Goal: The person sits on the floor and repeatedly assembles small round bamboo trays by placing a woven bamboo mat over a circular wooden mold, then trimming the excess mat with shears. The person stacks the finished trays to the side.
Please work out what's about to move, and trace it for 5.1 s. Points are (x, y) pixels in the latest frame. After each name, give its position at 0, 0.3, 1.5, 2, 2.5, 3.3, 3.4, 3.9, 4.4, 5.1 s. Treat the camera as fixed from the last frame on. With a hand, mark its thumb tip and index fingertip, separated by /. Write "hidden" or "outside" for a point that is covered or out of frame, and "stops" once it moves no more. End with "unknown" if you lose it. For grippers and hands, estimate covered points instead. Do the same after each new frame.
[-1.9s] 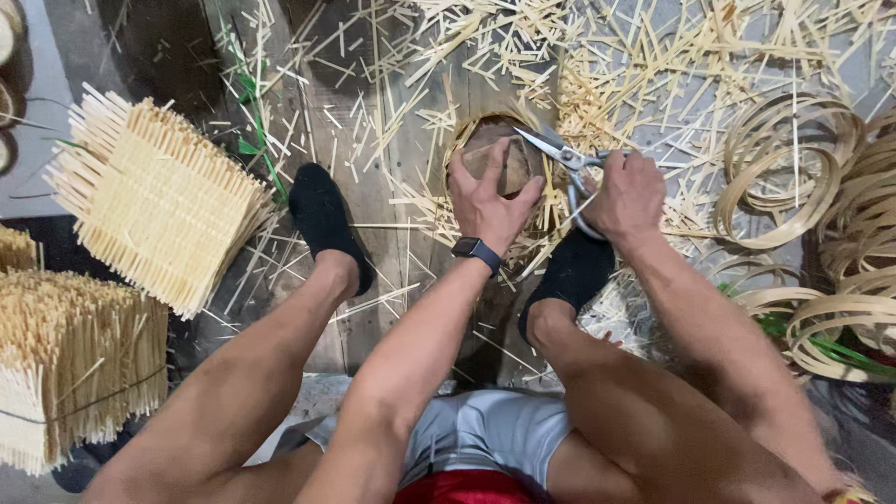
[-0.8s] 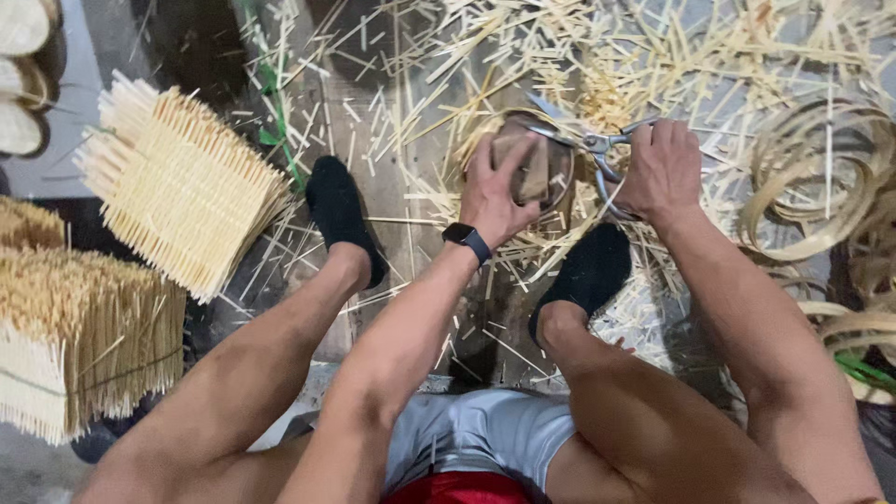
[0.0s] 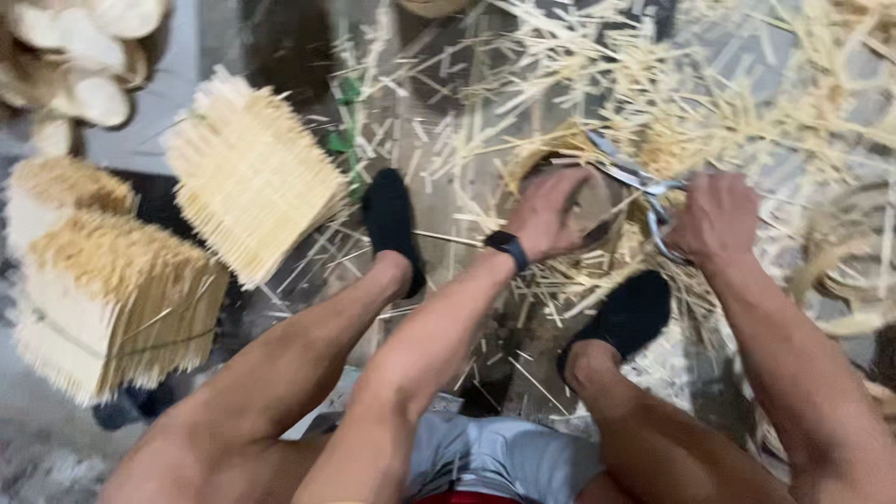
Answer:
large metal shears: (647, 186) (664, 187) (650, 183) (663, 186) (740, 178) stops
round wooden mold with block handle: (571, 200) (578, 198) (573, 194) (580, 196) (568, 209) (581, 220) (578, 221) (583, 193) (623, 209) (689, 220)
small round bamboo tray: (568, 195) (578, 192) (573, 191) (580, 196) (569, 207) (580, 222) (578, 223) (583, 194) (608, 191) (530, 169)
left hand: (588, 227)/(589, 169) (564, 237)/(599, 174) (599, 224)/(600, 158) (571, 224)/(583, 147) (569, 156)/(563, 153) (538, 219)/(531, 220) (536, 216)/(527, 217) (551, 222)/(555, 220) (593, 199)/(590, 176) (572, 207)/(573, 182)
right hand: (680, 219)/(701, 195) (675, 216)/(714, 205) (682, 204)/(701, 167) (673, 211)/(690, 208) (655, 223)/(683, 191) (628, 238)/(626, 243) (626, 236)/(628, 244) (616, 229)/(620, 236) (596, 232)/(640, 203) (729, 237)/(709, 213)

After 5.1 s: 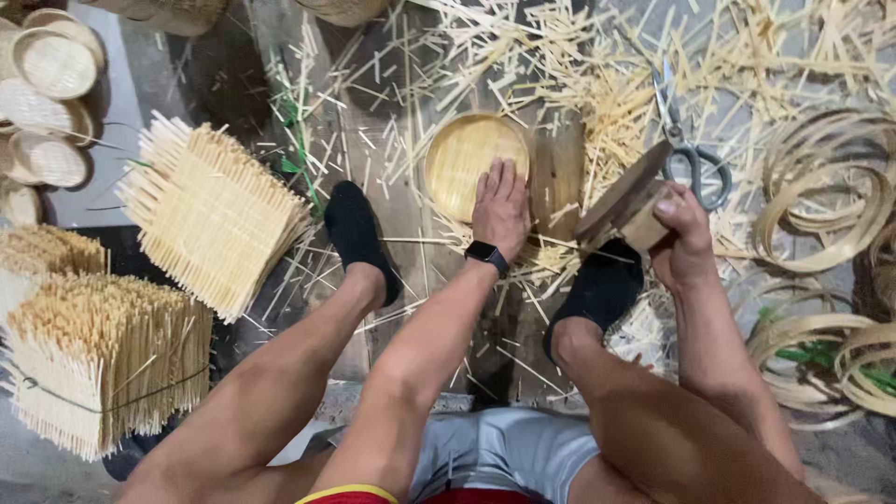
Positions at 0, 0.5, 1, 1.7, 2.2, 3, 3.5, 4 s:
round wooden mold with block handle: (630, 196) (625, 206) (612, 200) (517, 185) (507, 177) (508, 171) stops
woven bamboo mat for a tray: hidden hidden hidden hidden (208, 184) (222, 170) (224, 163) (216, 166)
small bunch of woven bamboo mats: (216, 214) (216, 214) (216, 214) (216, 214) (202, 194) (219, 176) (222, 170) (245, 182)
left hand: (522, 198)/(519, 173) outside outside (359, 192)/(316, 141) (246, 192)/(240, 185) (285, 226)/(235, 194) (263, 207)/(239, 186) (292, 209)/(245, 180)
right hand: (668, 207)/(650, 186) (661, 213)/(652, 191) (648, 207)/(636, 180) (554, 195)/(546, 210) (551, 199)/(546, 214) (558, 199)/(552, 218) (563, 202)/(553, 222) (564, 205)/(551, 222)

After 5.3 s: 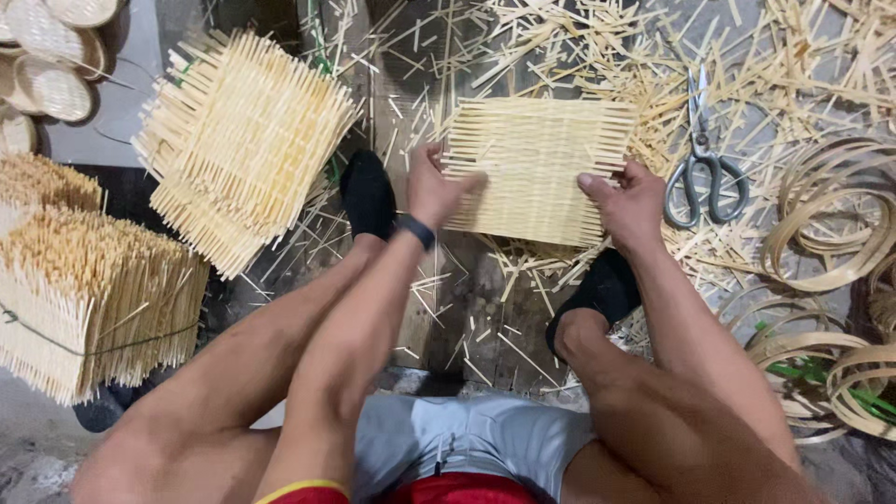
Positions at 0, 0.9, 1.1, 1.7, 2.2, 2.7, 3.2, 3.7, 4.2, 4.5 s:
woven bamboo mat for a tray: (538, 169) (555, 177) stops
thin bamboo hoop: hidden hidden hidden (880, 246) (701, 270) (582, 305) (580, 315) (560, 175) (546, 156) (548, 168)
left hand: (478, 181)/(448, 154) (472, 148)/(426, 106) (542, 244)/(511, 182) (511, 257)/(502, 193) (646, 169)/(648, 77) (536, 192)/(545, 218) (536, 141)/(527, 231) (459, 95)/(482, 120) (469, 88)/(473, 125) (491, 148)/(487, 142)
right hand: (583, 182)/(590, 165) (793, 222)/(840, 231) (794, 269)/(801, 270) (841, 301)/(827, 274) (869, 368)/(799, 323) (574, 236)/(604, 222) (543, 262)/(564, 260) (711, 131)/(644, 140) (652, 141)/(630, 145) (610, 165)/(621, 153)

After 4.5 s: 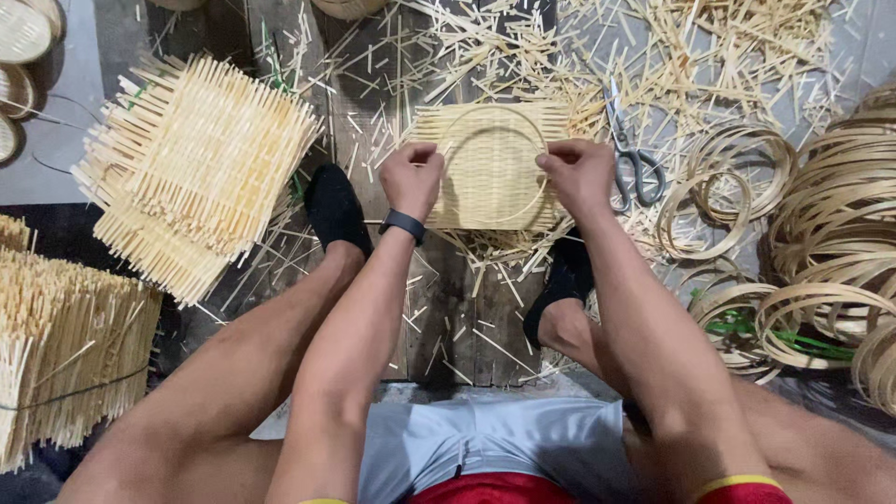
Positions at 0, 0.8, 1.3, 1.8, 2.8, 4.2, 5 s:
large metal shears: (623, 147) (623, 147) (623, 147) (623, 147) (623, 147) (616, 175) (684, 195)
woven bamboo mat for a tray: (490, 165) (492, 163) (490, 155) (523, 131) (489, 173) (510, 165) (527, 167)
left hand: (442, 150)/(437, 146) (443, 172)/(434, 164) (450, 151)/(439, 156) (479, 112)/(472, 102) (484, 115)/(472, 125) (518, 194)/(505, 134) (503, 207)/(534, 154)
right hand: (543, 155)/(550, 146) (545, 158)/(547, 149) (547, 158)/(548, 148) (501, 181)/(522, 142) (496, 116)/(491, 132) (606, 216)/(622, 198) (648, 201)/(667, 209)

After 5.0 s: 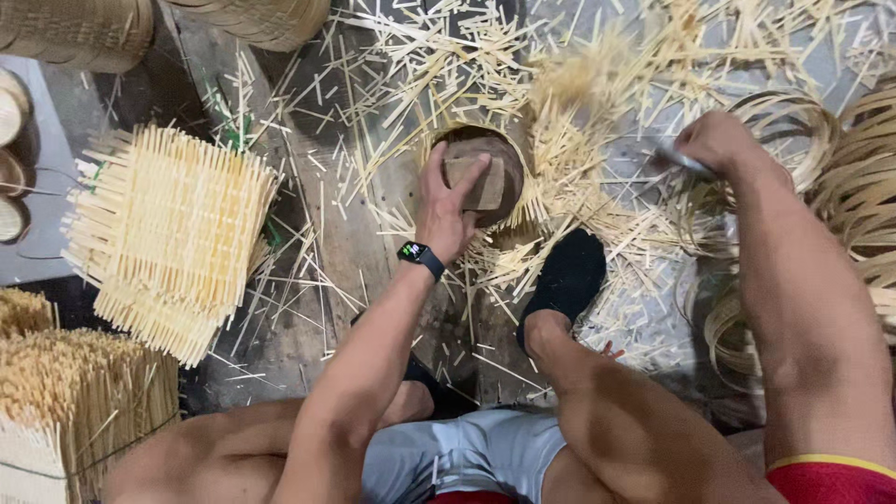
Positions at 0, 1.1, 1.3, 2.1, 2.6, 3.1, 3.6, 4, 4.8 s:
large metal shears: (680, 158) (547, 182) (572, 183) (572, 163) (565, 163) (550, 155) (540, 159) stops
left hand: (471, 211)/(487, 155) (483, 221)/(485, 170) (495, 208)/(425, 154) (492, 229)/(468, 148) (507, 208)/(438, 157) (492, 233)/(481, 150) (509, 214)/(483, 155) (502, 224)/(498, 168) (502, 220)/(467, 153)
right hand: (641, 168)/(668, 171) (528, 204)/(555, 233) (561, 208)/(597, 199) (590, 176)/(613, 168) (582, 179)/(612, 164) (580, 179)/(603, 155) (562, 182)/(593, 161) stops

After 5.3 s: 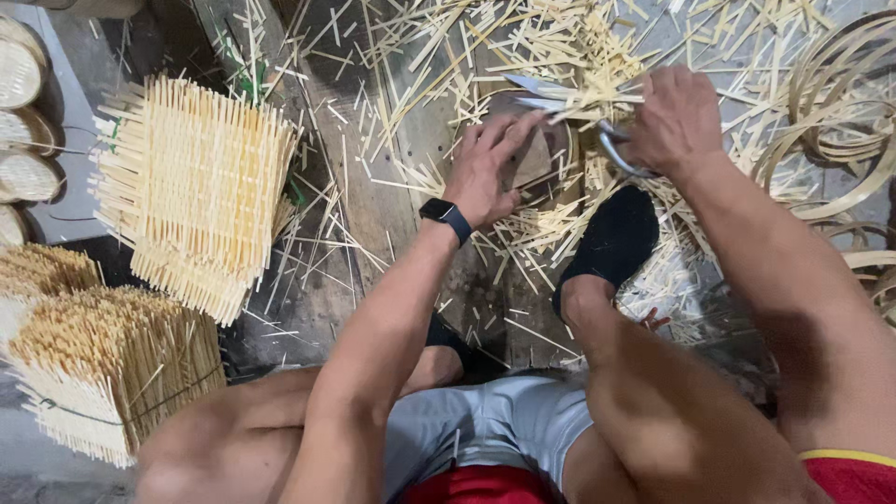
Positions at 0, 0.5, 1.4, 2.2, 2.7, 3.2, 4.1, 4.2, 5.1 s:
large metal shears: (591, 115) (714, 69) (699, 68) stops
round wooden mold with block handle: (518, 148) (516, 149) (526, 158) (522, 130) (563, 146) (613, 158) (598, 169) (600, 170) (506, 149)
woven bamboo mat for a tray: (518, 148) (519, 146) (526, 158) (522, 135) (546, 122) (450, 134) hidden hidden hidden
left hand: (509, 197)/(537, 112) (468, 96)/(454, 84) (463, 133)/(458, 139) (494, 176)/(501, 173) (537, 127)/(531, 97) (439, 120)/(423, 105) outside outside (462, 126)/(465, 120)
right hand: (609, 136)/(652, 104) (683, 126)/(744, 92) (571, 165)/(574, 166) (564, 159)/(567, 171) (555, 157)/(556, 149) (642, 164)/(609, 146) (637, 178)/(611, 163) (638, 178)/(610, 162) (561, 136)/(527, 127)

